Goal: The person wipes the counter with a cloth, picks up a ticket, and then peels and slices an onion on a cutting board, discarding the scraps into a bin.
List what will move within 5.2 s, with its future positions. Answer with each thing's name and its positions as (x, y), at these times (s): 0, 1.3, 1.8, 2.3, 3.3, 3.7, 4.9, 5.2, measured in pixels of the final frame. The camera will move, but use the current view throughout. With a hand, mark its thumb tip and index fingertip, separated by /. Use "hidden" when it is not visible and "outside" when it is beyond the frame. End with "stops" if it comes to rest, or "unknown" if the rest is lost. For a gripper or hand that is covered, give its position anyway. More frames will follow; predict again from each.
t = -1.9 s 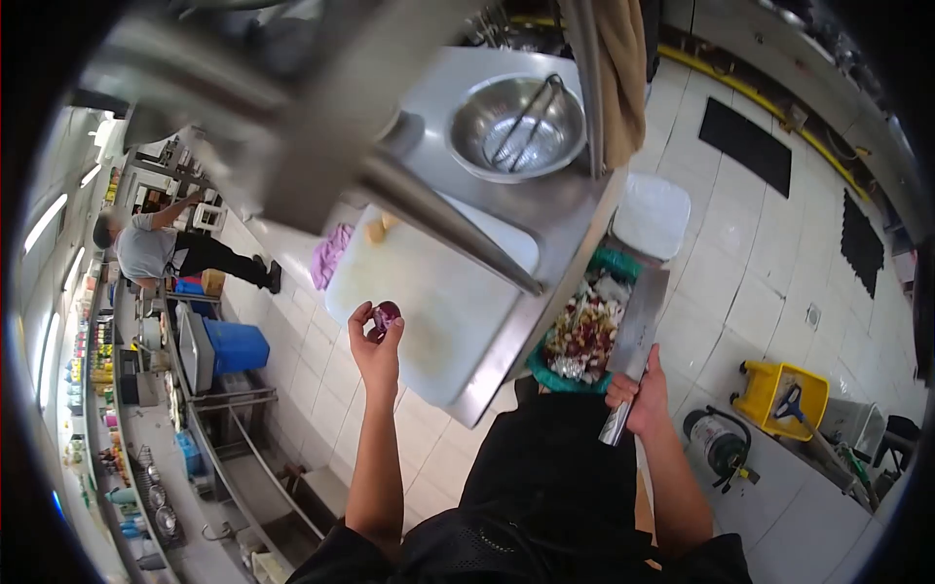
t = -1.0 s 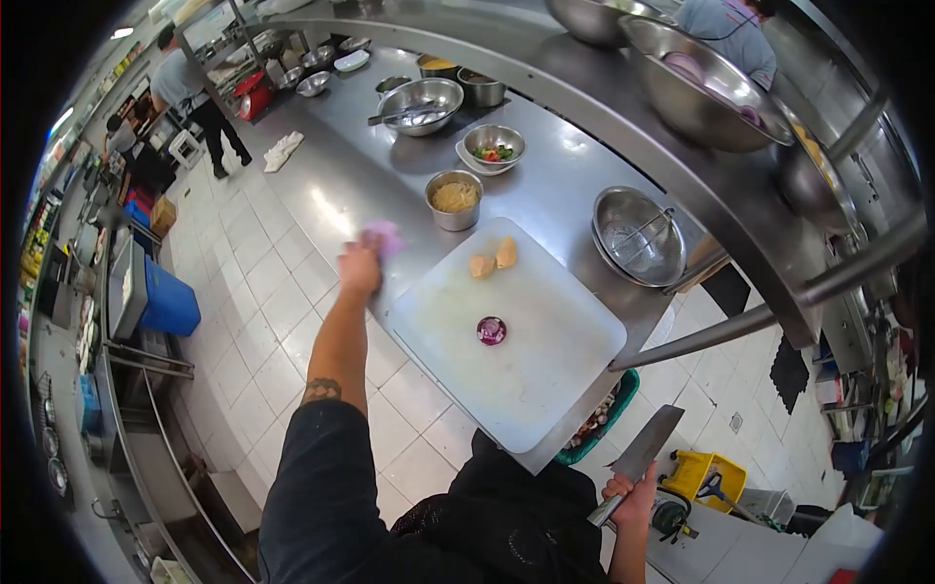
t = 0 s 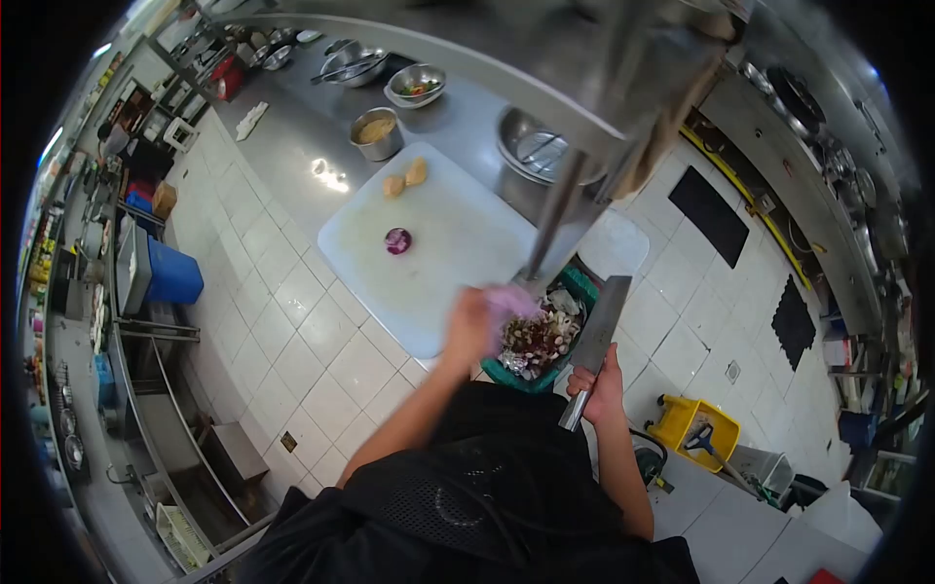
steel cleaver: (596, 340) (606, 332) (575, 350) (562, 387) (614, 380) (581, 377) (478, 257) (478, 257)
purple cloth: (510, 304) (544, 357) (565, 362) (581, 366) (606, 373) (465, 420) (253, 380) (209, 274)
left hand: (483, 309)/(488, 298) (535, 362)/(546, 340) (545, 369)/(556, 348) (547, 349)/(565, 338) (579, 398)/(603, 379) (453, 408)/(462, 395) (245, 377)/(245, 370) (196, 272)/(203, 262)
right hand: (616, 341)/(587, 354) (637, 340)/(605, 361) (609, 377)/(611, 357) (610, 399)/(611, 388) (639, 407)/(641, 400) (613, 419)/(633, 410) (271, 419)/(253, 397) (296, 305)/(297, 291)

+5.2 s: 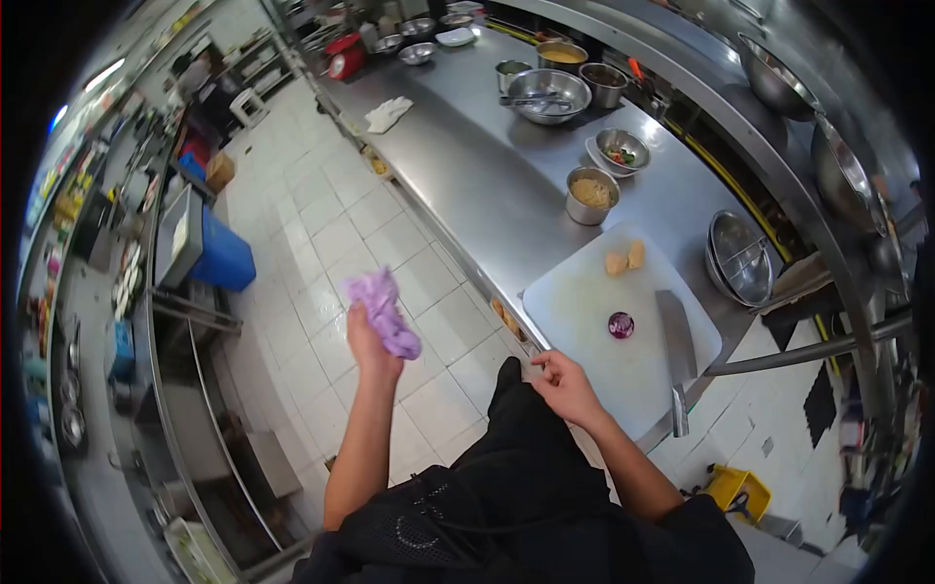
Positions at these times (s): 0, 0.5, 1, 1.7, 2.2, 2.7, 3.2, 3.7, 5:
purple cloth: (384, 311) (533, 244) (544, 244) (546, 242) (549, 241) (541, 245) stops
white cloth: (387, 114) (387, 114) (396, 107) (460, 95) (450, 205) (503, 292) (592, 442) (547, 330) (479, 216)
left hand: (361, 302)/(372, 290) (500, 244)/(513, 225) (391, 111)/(388, 100) (442, 92)/(453, 88) (428, 209)/(447, 199) (504, 312)/(503, 288) (592, 466)/(610, 448) (553, 312)/(570, 309) (622, 355)/(639, 329)
right hand: (532, 383)/(532, 365) (532, 245)/(549, 226) (515, 245)/(532, 226) (517, 239)/(531, 222) (516, 249)/(534, 232) (517, 450)/(539, 445) (524, 508)/(542, 506) (536, 498)/(538, 503) (678, 397)/(689, 382)

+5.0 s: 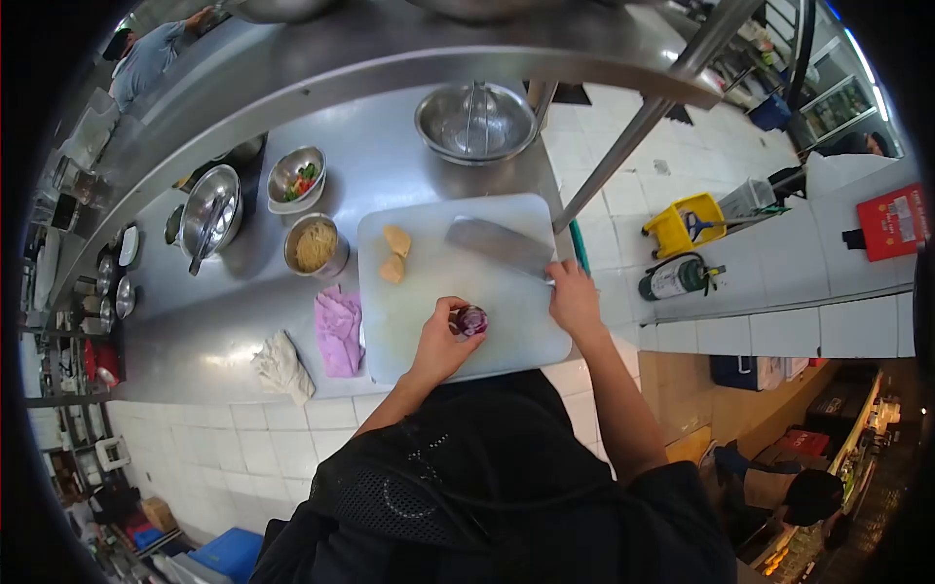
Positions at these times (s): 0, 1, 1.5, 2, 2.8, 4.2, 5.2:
steel cleaver: (508, 250) (498, 342) (497, 339) (482, 318) (495, 337) (469, 306) (502, 326)
left hand: (480, 334)/(465, 301) (482, 316)/(472, 312) stops
right hand: (558, 290)/(552, 270) (561, 395)/(551, 366) (561, 396)/(550, 368) (535, 368)/(529, 351) (554, 394)/(544, 365) (519, 360)/(514, 343) (552, 377)/(545, 359)

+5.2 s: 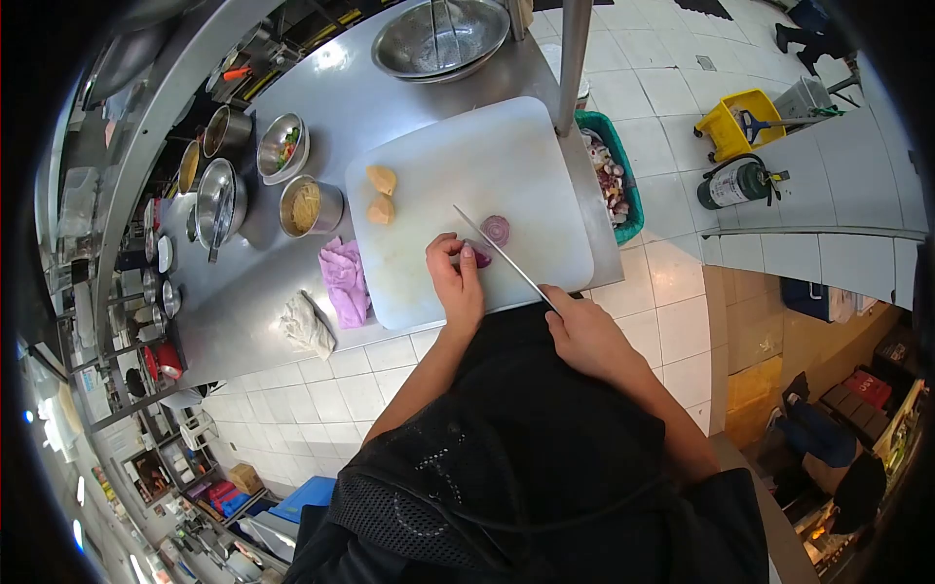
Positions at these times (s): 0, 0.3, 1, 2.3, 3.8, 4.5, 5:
steel cleaver: (501, 254) (547, 233) (543, 241) (537, 239) (480, 272) (478, 276) (489, 245)
red onion: (476, 254) (460, 264) (307, 423) (470, 264) (481, 267) (477, 269) hidden
left hand: (464, 247)/(460, 243) (443, 267)/(445, 248) (296, 141)/(266, 81) (466, 281)/(455, 251) (463, 281)/(459, 263) (469, 281)/(460, 268) (473, 283)/(462, 268)
right hand: (552, 316)/(547, 293) (578, 292)/(575, 269) (574, 299)/(574, 276) (563, 297)/(564, 269) (524, 327)/(523, 300) (523, 320)/(518, 301) (530, 261)/(524, 239)

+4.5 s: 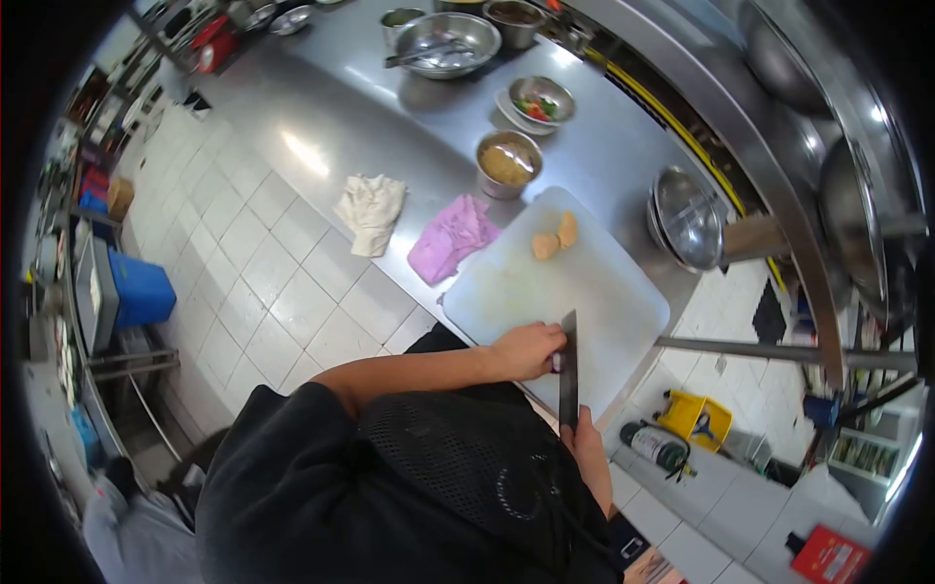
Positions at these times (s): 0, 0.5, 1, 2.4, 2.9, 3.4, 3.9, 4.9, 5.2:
steel cleaver: (568, 374) (574, 355) (574, 354) (607, 358) (604, 373) (595, 378) (593, 372) (586, 380) (574, 369)
red onion: (557, 361) hidden hidden (560, 354) (571, 360) (582, 351) (582, 352) (562, 354) (565, 350)
left hand: (549, 363)/(554, 351) (549, 367)/(551, 350) (550, 366)/(551, 352) (539, 370)/(556, 356) (566, 360)/(580, 356) (571, 358)/(581, 355) (565, 354)/(578, 350) (559, 351)/(570, 345) (560, 358)/(568, 353)
right hand: (566, 426)/(573, 413) (588, 393)/(596, 377) (586, 408)/(594, 392) (588, 405)/(593, 392) (585, 415)/(597, 400) (579, 432)/(594, 414) (584, 432)/(593, 417) (573, 436)/(585, 422) (561, 426)/(572, 412)

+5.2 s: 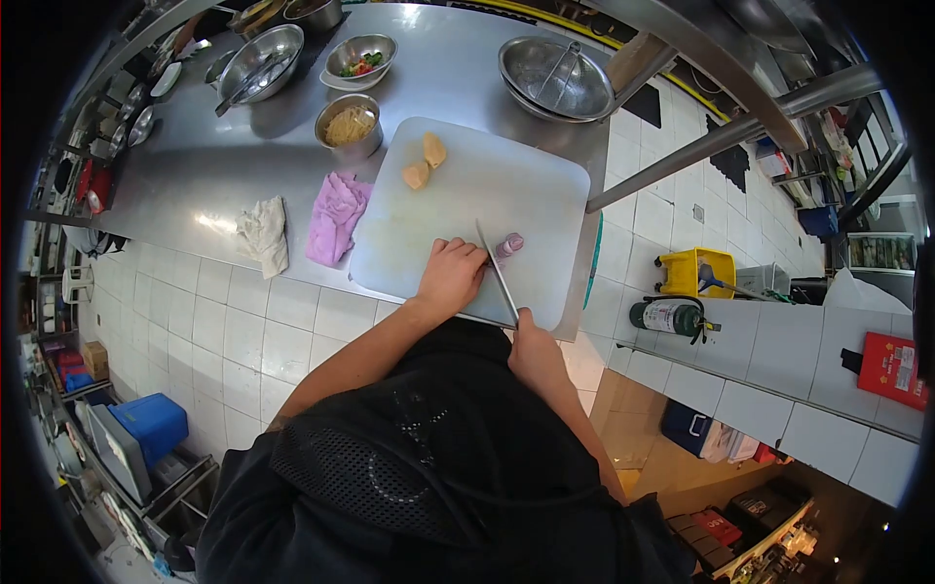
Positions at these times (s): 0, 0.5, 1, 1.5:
steel cleaver: (498, 273) (512, 270) (466, 280) (452, 274)
red onion: (486, 260) (440, 265) stops
left hand: (478, 269)/(485, 261) (431, 275)/(443, 255) (430, 271)/(436, 255) (426, 271)/(428, 260)
right hand: (515, 336)/(521, 317) (529, 329)/(533, 309) (500, 342)/(501, 321) (487, 333)/(492, 319)

